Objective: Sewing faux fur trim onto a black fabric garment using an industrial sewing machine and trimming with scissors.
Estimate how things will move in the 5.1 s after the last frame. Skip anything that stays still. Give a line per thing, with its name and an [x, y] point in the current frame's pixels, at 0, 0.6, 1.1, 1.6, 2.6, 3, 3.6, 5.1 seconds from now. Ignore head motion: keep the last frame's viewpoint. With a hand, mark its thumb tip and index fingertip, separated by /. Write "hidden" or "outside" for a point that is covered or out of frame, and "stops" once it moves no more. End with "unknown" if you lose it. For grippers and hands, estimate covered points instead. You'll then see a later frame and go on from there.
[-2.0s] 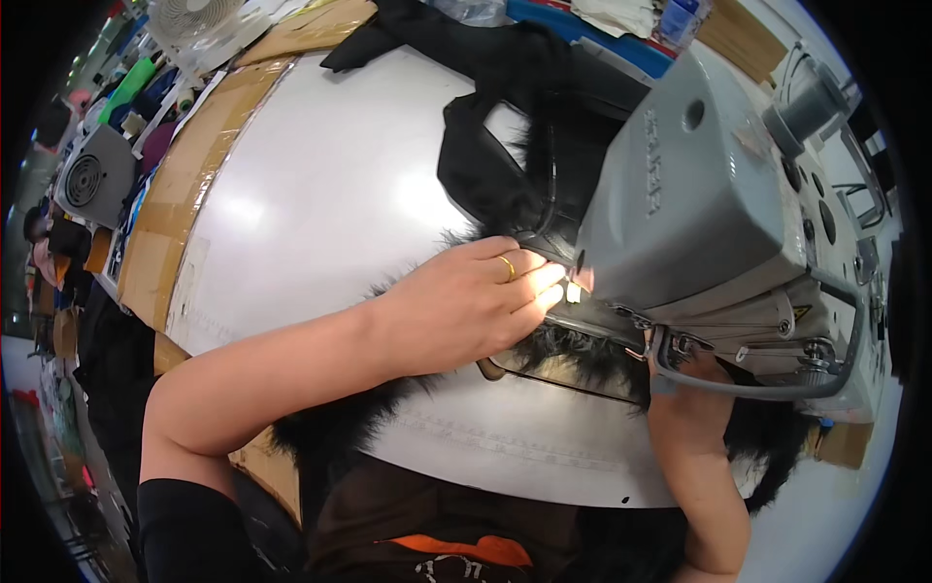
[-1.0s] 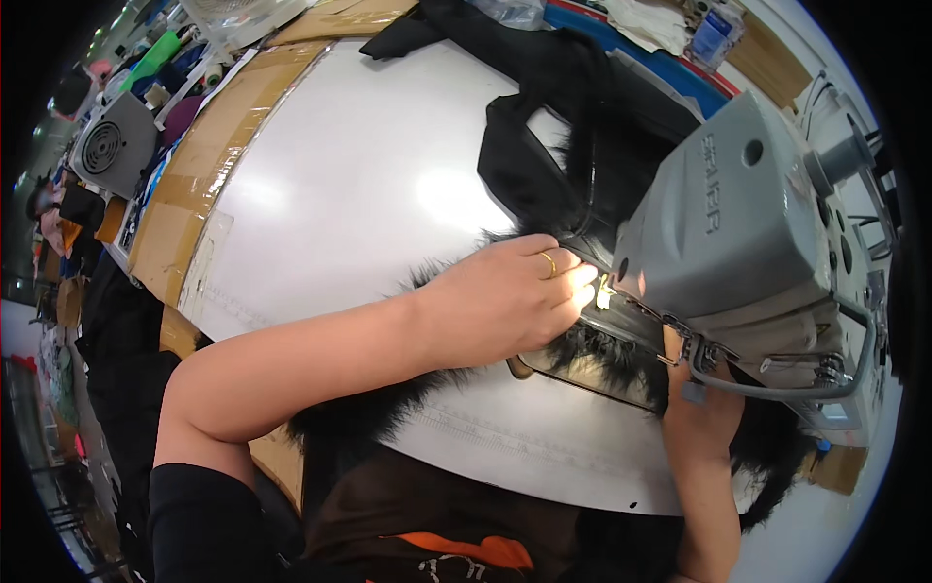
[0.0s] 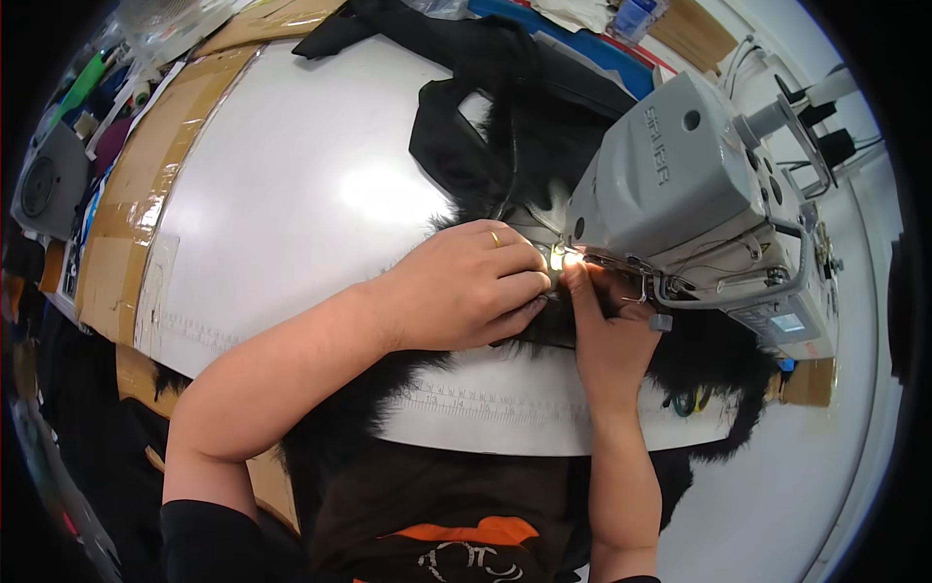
black garment with faux fur trim: [539, 201] [537, 197] [531, 214] [603, 306] [535, 213] [547, 209] [557, 302] [550, 194]
scissors with green and yellow handles: [687, 399] [687, 399] [687, 399] [687, 399] [650, 474] [625, 432] [687, 422] [700, 400]
left hand: [525, 301]/[541, 285] [534, 298]/[564, 280] [517, 389]/[535, 376] [518, 334]/[546, 325] [553, 346]/[573, 341] [551, 333]/[576, 331] [516, 283]/[540, 278] [536, 280]/[538, 274]
right hand: [568, 274]/[575, 267] [567, 321]/[572, 314] [572, 318]/[569, 307] [578, 410]/[578, 398] [632, 515]/[662, 453] [622, 476]/[641, 418] [685, 441]/[705, 411] [592, 294]/[595, 276]

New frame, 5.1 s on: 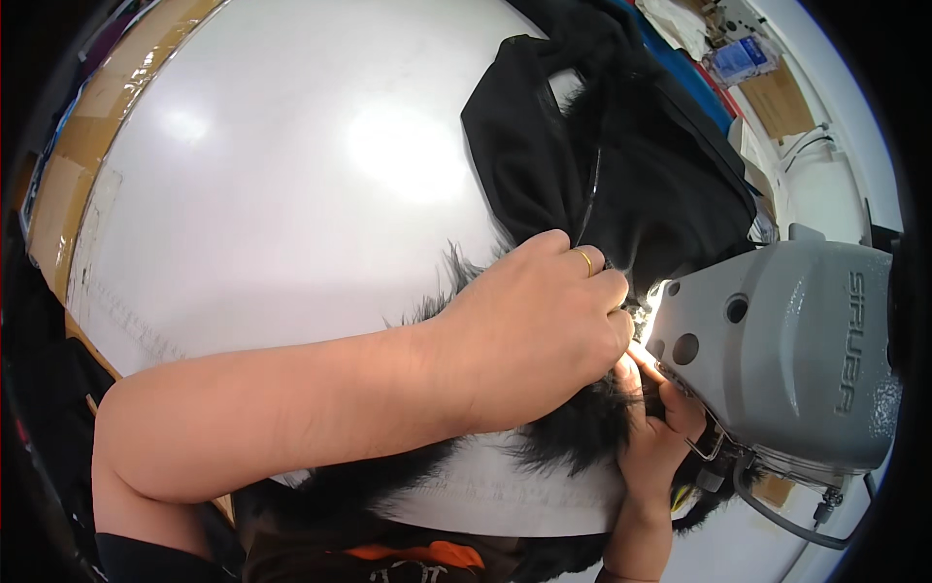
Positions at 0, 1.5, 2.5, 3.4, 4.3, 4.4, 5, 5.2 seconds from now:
black garment with faux fur trim: [619, 233] [587, 224] [553, 244] [554, 248] [567, 240] [571, 237] stops
left hand: [573, 342]/[579, 337] [554, 375]/[575, 355] [501, 402]/[552, 373] [484, 352]/[511, 324] [517, 201]/[534, 169] [518, 188]/[527, 158] [614, 203]/[575, 171] [644, 186]/[613, 183]
right hand: [622, 362]/[630, 341] [576, 388]/[583, 373] [591, 427]/[597, 376] [607, 383]/[597, 335] [615, 397]/[595, 359] [616, 398]/[596, 359] [612, 400]/[585, 356] [610, 399]/[583, 355]

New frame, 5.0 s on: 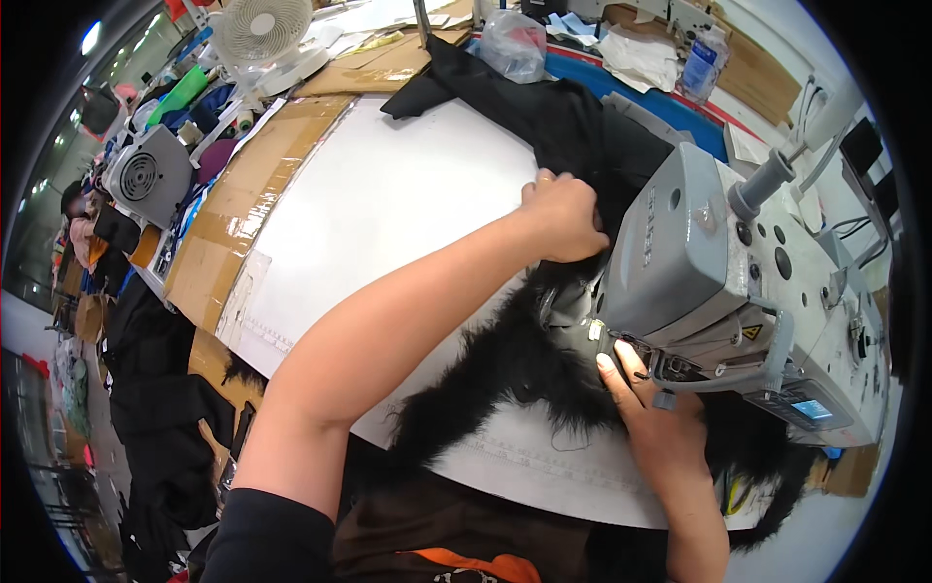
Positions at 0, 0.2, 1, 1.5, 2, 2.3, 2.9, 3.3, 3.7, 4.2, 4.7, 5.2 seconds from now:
black garment with faux fur trim: [580, 277] [573, 274] [581, 272] [563, 289] [556, 297] [555, 306] [550, 306] [553, 303] [565, 290] [579, 278] stops
left hand: [609, 245]/[578, 230] [620, 223]/[602, 229] [646, 170]/[661, 167] [538, 276]/[565, 255] [511, 378]/[541, 355] [502, 387]/[528, 366] [504, 394]/[538, 362] [509, 387]/[550, 357] [525, 369]/[569, 342] [537, 358]/[577, 332] [540, 356]/[552, 344] [543, 353]/[554, 342]
right hand: [643, 405]/[607, 366] [643, 405]/[606, 366] [645, 417]/[610, 368] [632, 408]/[601, 373] [632, 406]/[607, 371] [633, 411]/[617, 381] [627, 418]/[605, 374] [640, 413]/[628, 376] [659, 401]/[656, 385] [665, 394]/[657, 381] [667, 389]/[665, 380] [625, 404]/[615, 363]

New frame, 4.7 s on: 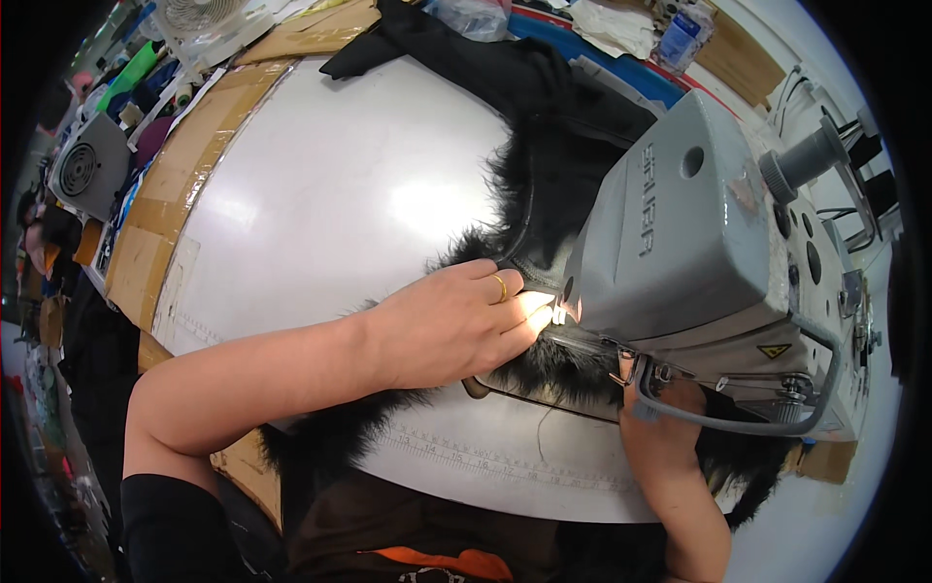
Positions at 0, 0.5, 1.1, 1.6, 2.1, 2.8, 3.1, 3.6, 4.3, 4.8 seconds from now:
black garment with faux fur trim: [542, 251] [535, 250] [522, 266] [523, 263] [518, 261] [517, 274] [512, 272] [513, 279] [534, 258] [539, 256]
left hand: [494, 341]/[508, 326] [497, 337]/[510, 324] [467, 354]/[494, 335] [487, 350]/[506, 337] [478, 355]/[494, 335] [484, 366]/[494, 347] [468, 372]/[490, 351] [463, 379]/[486, 354] [499, 353]/[506, 337] [499, 350]/[500, 341]
right hand: [639, 374]/[636, 364] [592, 391]/[580, 348] [579, 392]/[560, 357] [599, 387]/[585, 364] [594, 393]/[574, 366] [589, 402]/[570, 366] [590, 400]/[570, 360] [592, 395]/[569, 356] [607, 376]/[598, 347] [611, 380]/[605, 350]

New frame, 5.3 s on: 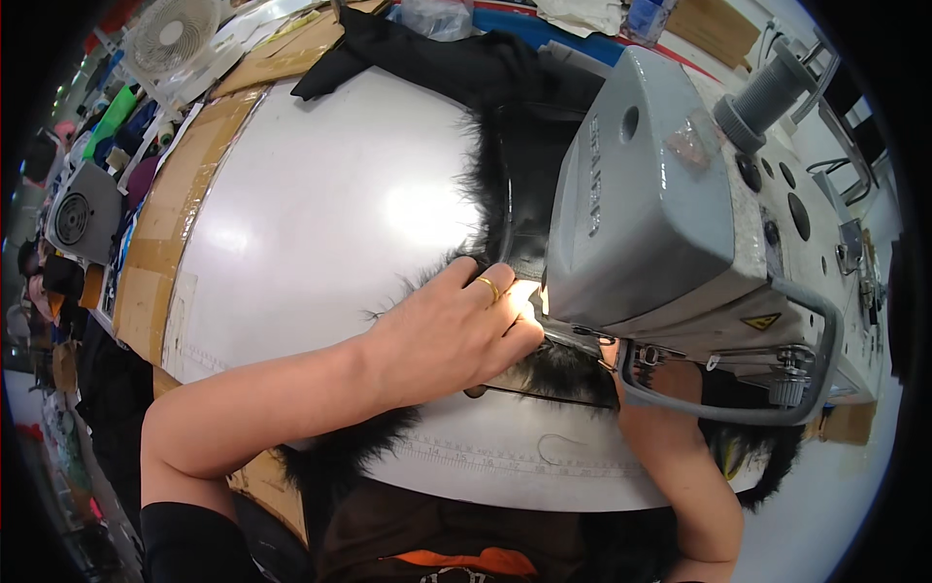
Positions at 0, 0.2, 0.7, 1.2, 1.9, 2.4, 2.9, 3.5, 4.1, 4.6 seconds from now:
black garment with faux fur trim: [524, 248] [532, 245] [521, 243] [521, 251] [502, 254] [502, 255] [516, 247] [520, 240] [530, 240] [513, 261]
left hand: [499, 344]/[504, 328] [504, 333]/[515, 318] [489, 330]/[507, 325] [471, 344]/[468, 337] [463, 342]/[487, 320] [479, 350]/[485, 334] [492, 349]/[501, 327] [501, 339]/[499, 326] [492, 328]/[509, 317] [483, 359]/[514, 332]
right hand: [623, 369]/[622, 338] [629, 366]/[626, 343] [610, 391]/[595, 346] [576, 385]/[551, 346] [603, 377]/[593, 343] [614, 385]/[612, 373] [631, 385]/[615, 347] [636, 378]/[642, 327] [651, 380]/[647, 354] [586, 397]/[563, 344]

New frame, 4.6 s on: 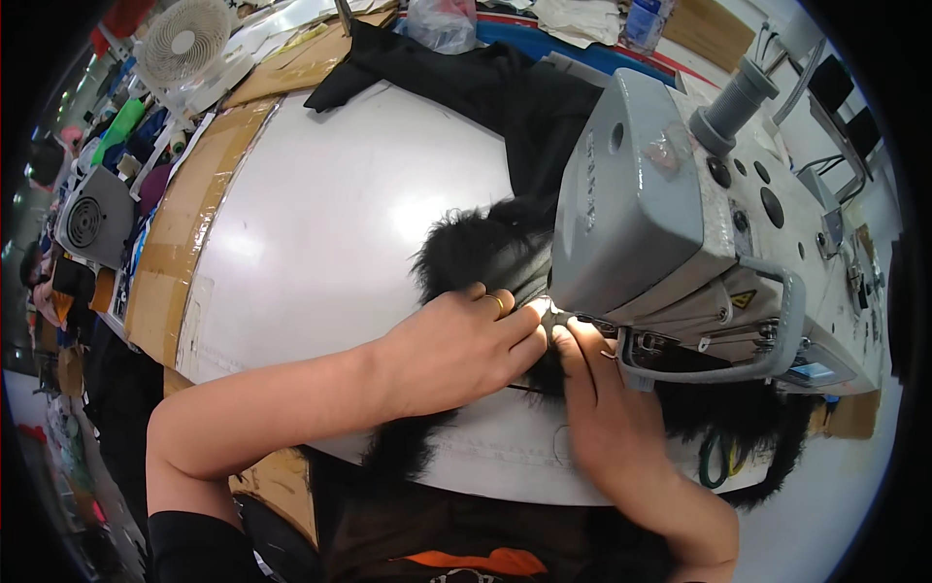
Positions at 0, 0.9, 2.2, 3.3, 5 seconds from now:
black garment with faux fur trim: [521, 265] [501, 264] [508, 267] [526, 257] [526, 256]
left hand: [494, 359]/[524, 333] [477, 357]/[520, 322] [490, 353]/[533, 319] [501, 350]/[541, 318] [507, 339]/[514, 324]
right hand: [593, 395]/[570, 344] [622, 381]/[583, 347] [634, 382]/[610, 345] [628, 404]/[619, 346] [615, 372]/[622, 335]

